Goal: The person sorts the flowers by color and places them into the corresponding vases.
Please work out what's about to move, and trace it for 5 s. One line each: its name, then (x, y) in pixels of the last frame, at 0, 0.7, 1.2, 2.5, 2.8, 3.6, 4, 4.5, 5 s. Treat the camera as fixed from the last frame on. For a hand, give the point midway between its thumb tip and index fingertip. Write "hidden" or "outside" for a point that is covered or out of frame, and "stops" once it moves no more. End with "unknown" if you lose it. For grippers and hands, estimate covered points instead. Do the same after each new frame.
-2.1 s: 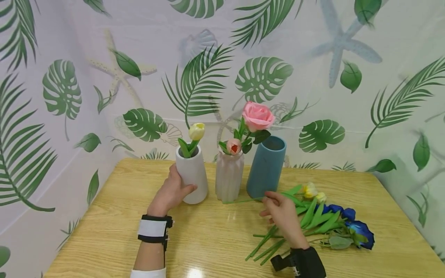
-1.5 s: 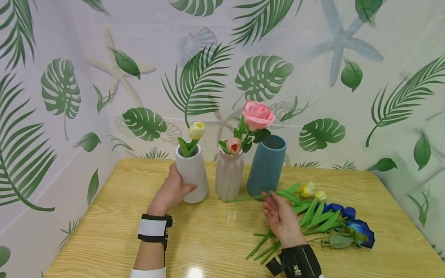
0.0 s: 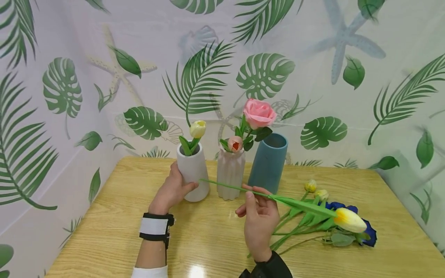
yellow tulip: (289, 202) (260, 213) (236, 158) (200, 140) stops
blue tulip: (311, 224) (311, 224) (311, 224) (311, 224) (311, 224) (311, 224) (311, 224) (307, 225) (301, 214)
right hand: (255, 187) (236, 179) (217, 147) (210, 163) (209, 175) (236, 203) (260, 212) (290, 224) (288, 210)

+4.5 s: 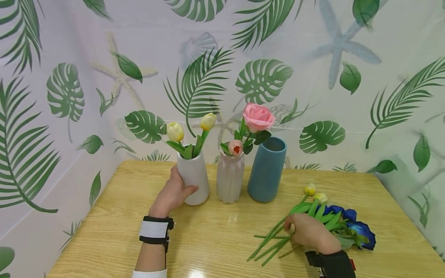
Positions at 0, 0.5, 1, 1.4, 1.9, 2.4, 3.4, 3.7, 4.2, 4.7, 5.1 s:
blue tulip: (306, 227) (300, 216) (303, 190) (310, 202) (303, 204) (295, 204) (314, 224) (323, 229) (323, 187) (318, 157) (293, 126)
right hand: (289, 227) (287, 213) (293, 181) (303, 186) (292, 190) (282, 192) (284, 191) (297, 185) (296, 157) (292, 143) (291, 138)

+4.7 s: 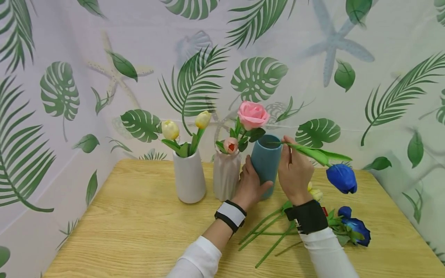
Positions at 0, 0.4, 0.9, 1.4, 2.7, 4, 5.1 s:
blue tulip: (313, 154) (289, 124) (262, 138) stops
pale yellow tulip: (279, 217) (279, 217) (279, 217) (279, 217) (282, 217) (290, 192) (273, 189)
left hand: (263, 165) (263, 167) (262, 166) (259, 181) (259, 184) (255, 186) (217, 188)
right hand: (287, 141) (286, 136) (283, 158) (282, 180) (274, 218) (287, 185) (270, 183)

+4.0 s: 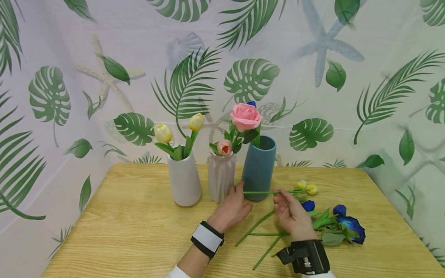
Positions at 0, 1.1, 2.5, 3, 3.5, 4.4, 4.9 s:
pale yellow tulip: (284, 192) (268, 190) (226, 159) (177, 136) (166, 148) stops
left hand: (251, 187) (212, 190) (190, 171) stops
right hand: (282, 185) (264, 184) (206, 149) (191, 142) (194, 154) (234, 191) (259, 187)

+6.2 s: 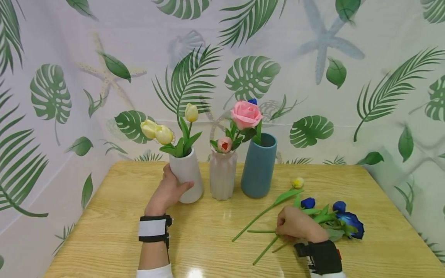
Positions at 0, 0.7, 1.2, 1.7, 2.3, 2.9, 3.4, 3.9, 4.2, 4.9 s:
blue tulip: (284, 229) (286, 202) (289, 197) (285, 193) (282, 189) (307, 185) (319, 205) (305, 176) (301, 138) (263, 132)
left hand: (192, 169) (192, 169) (192, 169) (192, 169) (192, 179) (231, 191) (257, 175) (261, 161) (261, 161) (258, 165)
right hand: (279, 224) (278, 196) (286, 189) (282, 186) (278, 184) (288, 179) (295, 180) (288, 157) (286, 137) (279, 156)

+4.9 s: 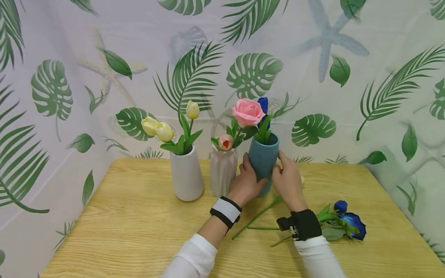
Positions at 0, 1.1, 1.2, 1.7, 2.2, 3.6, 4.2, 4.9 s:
yellow tulip: (271, 205) (275, 208) (275, 209) (276, 210) (285, 193) (283, 191) (268, 210) (241, 183)
left hand: (259, 163) (268, 185) (269, 185) (258, 176) (253, 176) (217, 186) (185, 175) (192, 166)

